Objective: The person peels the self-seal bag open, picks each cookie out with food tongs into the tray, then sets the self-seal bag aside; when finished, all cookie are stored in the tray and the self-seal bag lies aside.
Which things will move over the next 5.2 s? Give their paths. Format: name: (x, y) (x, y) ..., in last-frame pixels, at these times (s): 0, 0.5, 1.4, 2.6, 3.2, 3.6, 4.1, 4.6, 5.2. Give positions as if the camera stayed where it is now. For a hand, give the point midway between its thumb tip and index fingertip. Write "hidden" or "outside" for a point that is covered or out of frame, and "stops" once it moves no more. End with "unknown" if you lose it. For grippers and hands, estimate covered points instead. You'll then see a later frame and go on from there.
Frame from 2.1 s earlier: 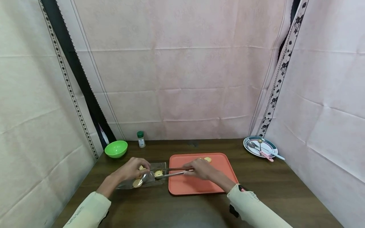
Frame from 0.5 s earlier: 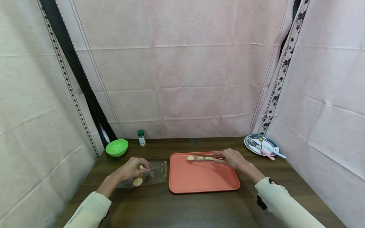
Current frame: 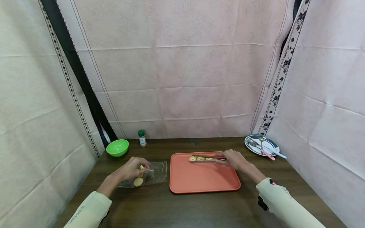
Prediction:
metal food tongs: (211, 158) (212, 159) (198, 163) (169, 172) (162, 174) (161, 175) (166, 175) (164, 175) (171, 173)
pale round cookie: (138, 182) (138, 182) (138, 182) (138, 182) (138, 182) (137, 181) (144, 180) (144, 179) (152, 176)
right hand: (214, 159) (214, 159) (203, 163) (173, 173) (166, 175) (165, 175) (170, 175) (168, 175) (175, 173)

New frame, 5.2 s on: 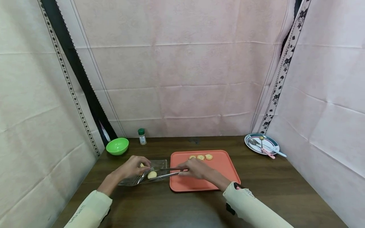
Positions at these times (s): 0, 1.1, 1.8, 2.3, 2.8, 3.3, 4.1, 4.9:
metal food tongs: (171, 172) (199, 163) (223, 161) (229, 163) (230, 163) (230, 162) (206, 163) (182, 167)
pale round cookie: (152, 175) (180, 165) (203, 160) (210, 162) stops
right hand: (175, 172) (205, 165) (228, 162) (235, 164) (236, 165) (237, 164) (212, 164) (187, 167)

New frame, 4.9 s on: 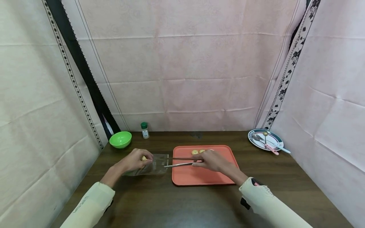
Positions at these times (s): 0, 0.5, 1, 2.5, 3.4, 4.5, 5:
metal food tongs: (185, 162) (171, 165) (166, 160) (166, 161) (171, 163) (202, 160) (215, 160)
pale round cookie: (144, 158) (144, 158) (145, 158) hidden (153, 163) (182, 158) (195, 156)
right hand: (190, 162) (175, 165) (171, 162) (171, 164) (175, 165) (207, 162) (221, 162)

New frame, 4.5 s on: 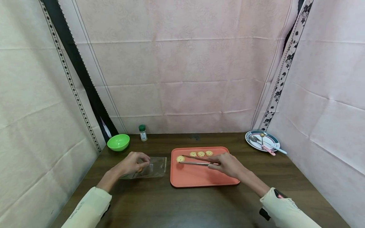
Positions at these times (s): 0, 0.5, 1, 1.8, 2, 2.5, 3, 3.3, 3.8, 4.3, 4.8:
metal food tongs: (200, 161) (213, 161) (221, 162) (223, 163) (222, 163) (215, 162) (200, 164) (189, 165) (174, 165) (164, 165) (158, 166)
pale round cookie: (180, 159) (193, 158) (201, 159) (203, 161) stops
right hand: (205, 163) (218, 163) (226, 164) (228, 165) (227, 165) (220, 164) (206, 166) (195, 166) (179, 166) (170, 166) (162, 167)

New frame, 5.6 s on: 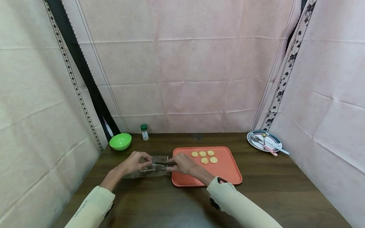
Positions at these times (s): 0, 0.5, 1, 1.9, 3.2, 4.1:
metal food tongs: (161, 166) (173, 166) (193, 164) (214, 160) (214, 161) (243, 153)
brown chocolate chip cookie: hidden (155, 166) (174, 164) (195, 159) (195, 162) (196, 162)
right hand: (165, 166) (178, 167) (198, 165) (219, 163) (220, 162) (248, 157)

